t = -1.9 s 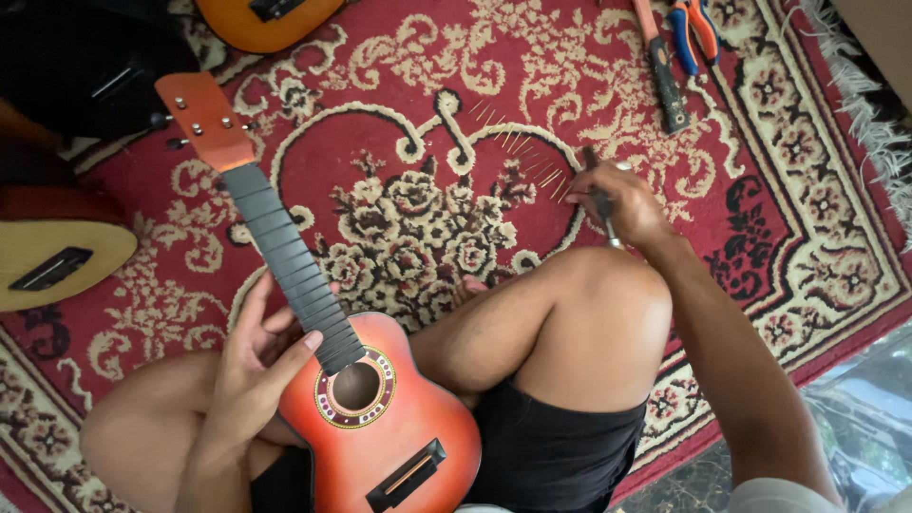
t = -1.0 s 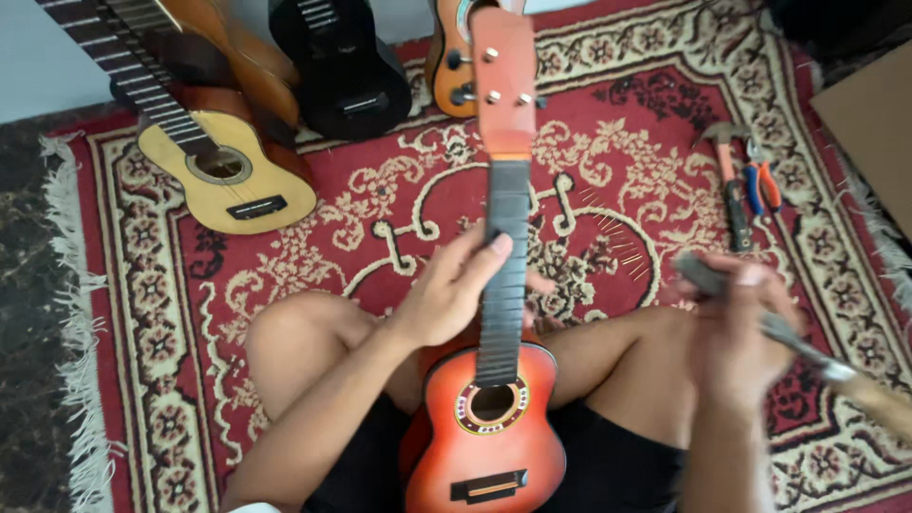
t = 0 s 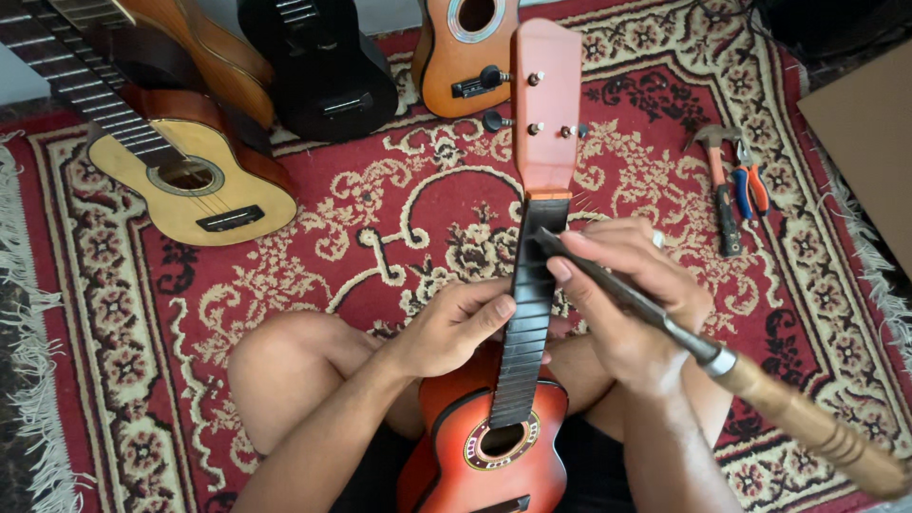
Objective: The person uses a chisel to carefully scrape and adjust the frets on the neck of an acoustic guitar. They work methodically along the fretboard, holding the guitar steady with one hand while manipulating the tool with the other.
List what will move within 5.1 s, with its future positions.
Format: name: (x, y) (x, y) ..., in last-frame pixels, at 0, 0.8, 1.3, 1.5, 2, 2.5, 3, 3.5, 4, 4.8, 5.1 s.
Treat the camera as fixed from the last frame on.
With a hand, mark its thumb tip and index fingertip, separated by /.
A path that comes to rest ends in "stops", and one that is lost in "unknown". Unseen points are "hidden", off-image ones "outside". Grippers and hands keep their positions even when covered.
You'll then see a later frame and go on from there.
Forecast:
wooden-handled chisel: (710, 356) (705, 355) (633, 384) (631, 380) (663, 369) (732, 352) (715, 326) (681, 363) (717, 340) (704, 371) (675, 386)
left hand: (510, 300)/(543, 304) (505, 294)/(536, 302) (493, 300)/(526, 298) (494, 301)/(522, 310) (492, 306)/(505, 329) (491, 315)/(528, 325) (498, 308)/(535, 309) (504, 315)/(536, 296) (505, 319)/(535, 304) (510, 322)/(539, 295) (512, 321)/(539, 299)
right hand: (550, 262)/(569, 241) (569, 251)/(601, 227) (516, 275)/(542, 255) (510, 269)/(533, 249) (515, 267)/(533, 247) (594, 256)/(603, 243) (544, 265)/(547, 235) (528, 277)/(539, 250) (566, 265)/(573, 237) (550, 280)/(553, 255) (555, 284)/(548, 257)

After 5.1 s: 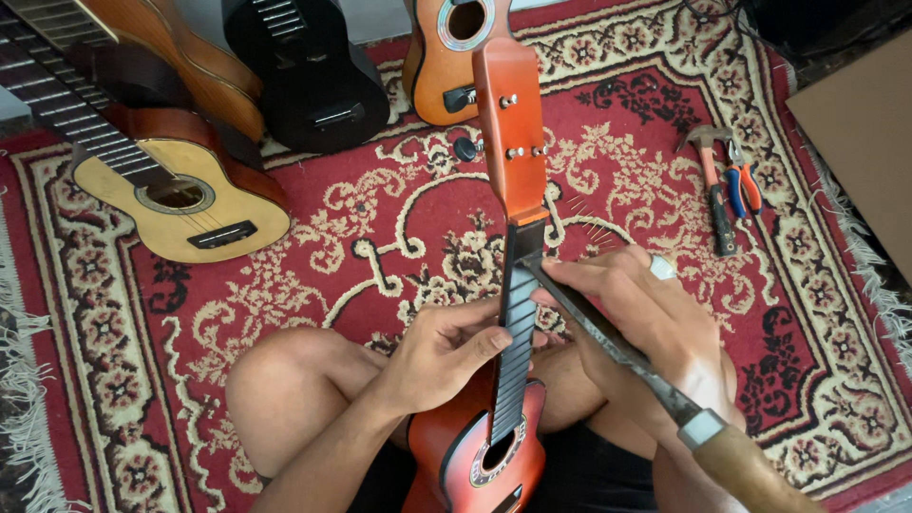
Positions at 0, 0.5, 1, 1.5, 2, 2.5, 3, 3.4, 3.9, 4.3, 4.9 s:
small red sunburst guitar: (513, 370) (514, 374) (512, 367) (513, 368) (512, 369) (513, 366) (514, 369) (514, 369) (514, 367) (505, 359) (485, 361)
wooden-handled chisel: (678, 405) (702, 373) (735, 407) (664, 426) (637, 435) (659, 426) (658, 441) (664, 437) (666, 427) (726, 414) (695, 443)
left hand: (511, 338)/(537, 312) (511, 339)/(537, 326) (509, 333)/(534, 315) (508, 334)/(529, 309) (508, 333)/(528, 306) (510, 335)/(532, 315) (509, 338)/(527, 319) (509, 338)/(529, 320) (507, 336)/(526, 315) (503, 322)/(529, 301) (495, 260)/(497, 307)
right hand: (554, 301)/(545, 275) (580, 282)/(593, 254) (581, 308)/(590, 279) (533, 328)/(547, 299) (515, 327)/(535, 299) (532, 319)/(546, 293) (515, 337)/(530, 304) (521, 337)/(537, 301) (530, 322)/(546, 294) (599, 312)/(612, 287) (561, 344)/(575, 317)

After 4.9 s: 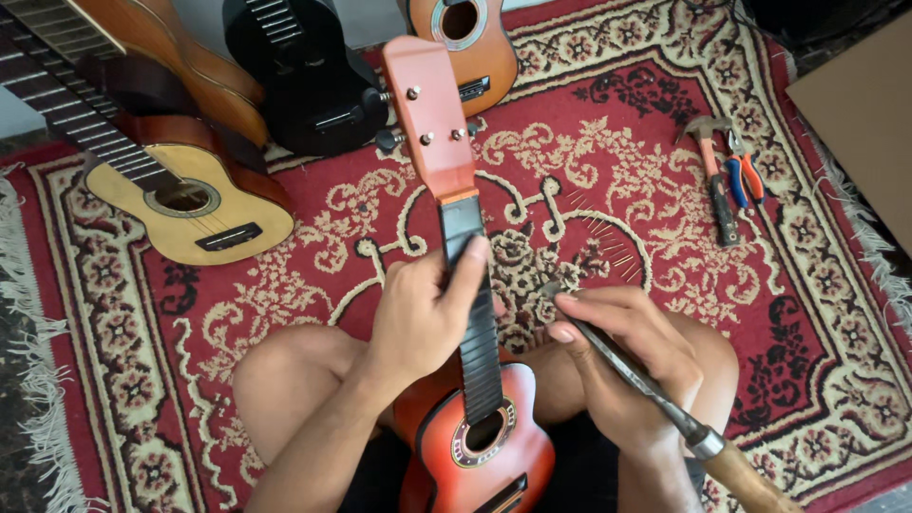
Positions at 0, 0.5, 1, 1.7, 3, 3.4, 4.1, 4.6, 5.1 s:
small red sunburst guitar: (479, 348) (481, 344) (498, 351) (490, 355) (499, 358) (499, 361) (498, 364) (502, 373) (507, 367)
wooden-handled chisel: (683, 420) (600, 436) (624, 435) (594, 429) (698, 420) (639, 435) (646, 426) (682, 385) (661, 455)
left hand: (486, 249)/(490, 296) (487, 276)/(504, 271) (488, 314)/(519, 292) (480, 323)/(515, 298) (486, 327)/(506, 315) (490, 332)/(510, 294) (488, 336)/(511, 293) (491, 349)/(513, 332) (495, 343)/(514, 308)
right hand: (552, 329)/(565, 302) (545, 361)/(530, 329) (529, 342)/(549, 322) (495, 330)/(513, 313) (562, 317)/(581, 296) (506, 330)/(521, 311) (500, 333)/(520, 316) (587, 293)/(605, 279) (525, 348)/(543, 326)

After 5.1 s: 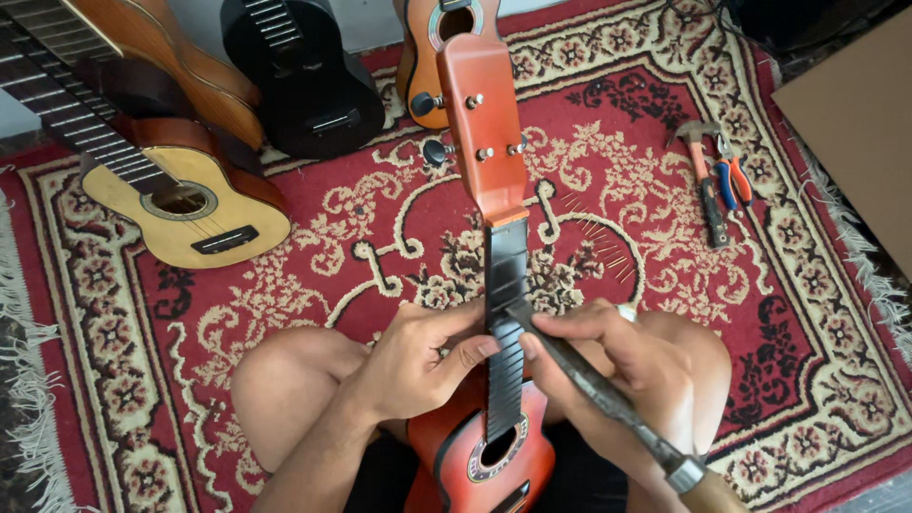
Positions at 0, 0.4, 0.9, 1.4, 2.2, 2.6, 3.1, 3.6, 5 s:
wooden-handled chisel: (658, 446) (632, 448) (660, 436) (702, 425) (605, 439) (601, 440) (634, 378) (631, 446) (674, 426)
left hand: (494, 341)/(512, 307) (490, 340)/(509, 314) (495, 344)/(513, 315) (489, 328)/(505, 319) (481, 321)/(504, 316) (482, 327)/(509, 304) (494, 351)/(508, 341) (494, 336)/(511, 308) (491, 327)/(505, 313)
right hand: (524, 345)/(542, 323) (504, 346)/(520, 324) (517, 343)/(538, 323) (587, 321)/(602, 303) (501, 346)/(518, 330) (497, 343)/(510, 331) (577, 303)/(594, 286) (522, 347)/(537, 331) (565, 322)/(582, 307)

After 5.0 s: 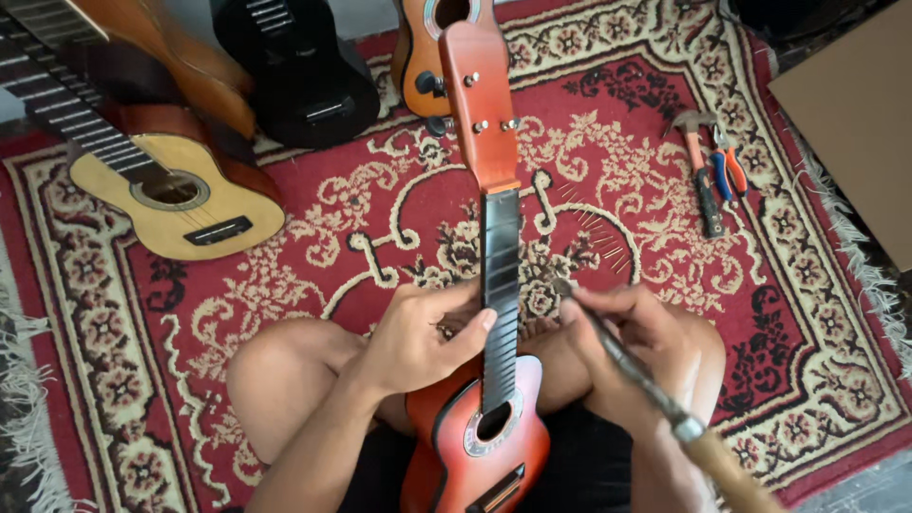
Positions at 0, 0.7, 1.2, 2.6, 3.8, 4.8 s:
wooden-handled chisel: (673, 413) (603, 437) (613, 438) (622, 439) (672, 424) (614, 425)
left hand: (490, 316)/(503, 302) (487, 325)/(507, 296) (488, 331)/(511, 296) (494, 329)/(512, 304) (494, 317)/(499, 299) (498, 312)/(492, 285)
right hand: (564, 310)/(581, 296) (502, 343)/(521, 331) (501, 347)/(518, 334) (512, 344)/(533, 330) (584, 320)/(599, 316) (527, 336)/(542, 319)

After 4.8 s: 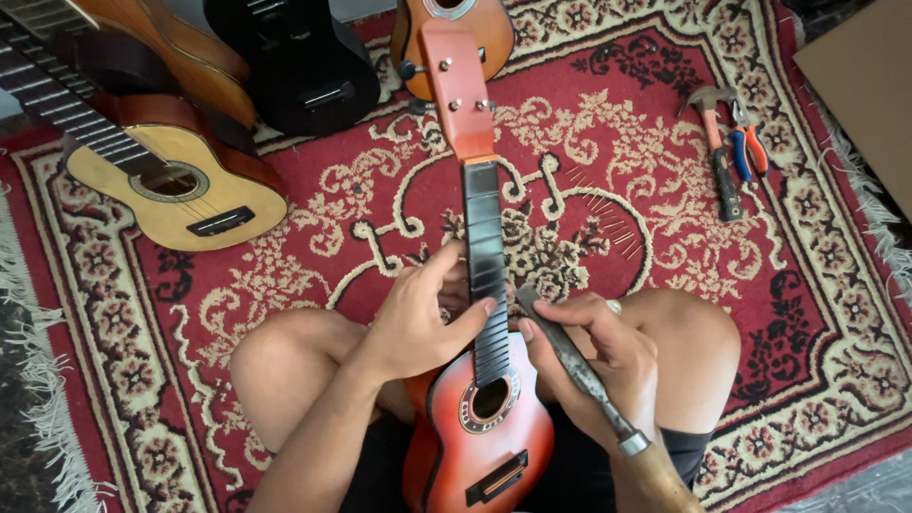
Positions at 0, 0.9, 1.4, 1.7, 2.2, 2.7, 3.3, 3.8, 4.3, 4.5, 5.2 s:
small red sunburst guitar: (490, 319) (490, 327) (503, 333) (502, 332) (500, 328) (494, 331) (505, 339) (501, 332) (475, 316) (484, 318) (498, 323)
wooden-handled chisel: (617, 420) (600, 421) (627, 420) (686, 389) (635, 417) (614, 424) (650, 409) (701, 410) (657, 429) (646, 426) (604, 439)
left hand: (497, 303)/(491, 275) (480, 309)/(507, 281) (491, 322)/(515, 287) (497, 324)/(511, 277) (487, 313)/(507, 293) (483, 317)/(507, 293) (494, 329)/(513, 301) (488, 321)/(502, 297) (484, 257)/(479, 257) (463, 254)/(472, 276) (485, 307)/(511, 273)
right hand: (527, 327)/(543, 310) (493, 326)/(507, 316) (514, 337)/(531, 329) (575, 301)/(583, 293) (521, 331)/(533, 317) (498, 333)/(513, 320) (523, 329)/(533, 319) (604, 316)/(615, 305) (568, 340)/(588, 313) (548, 340)/(571, 306) (505, 346)/(515, 326)

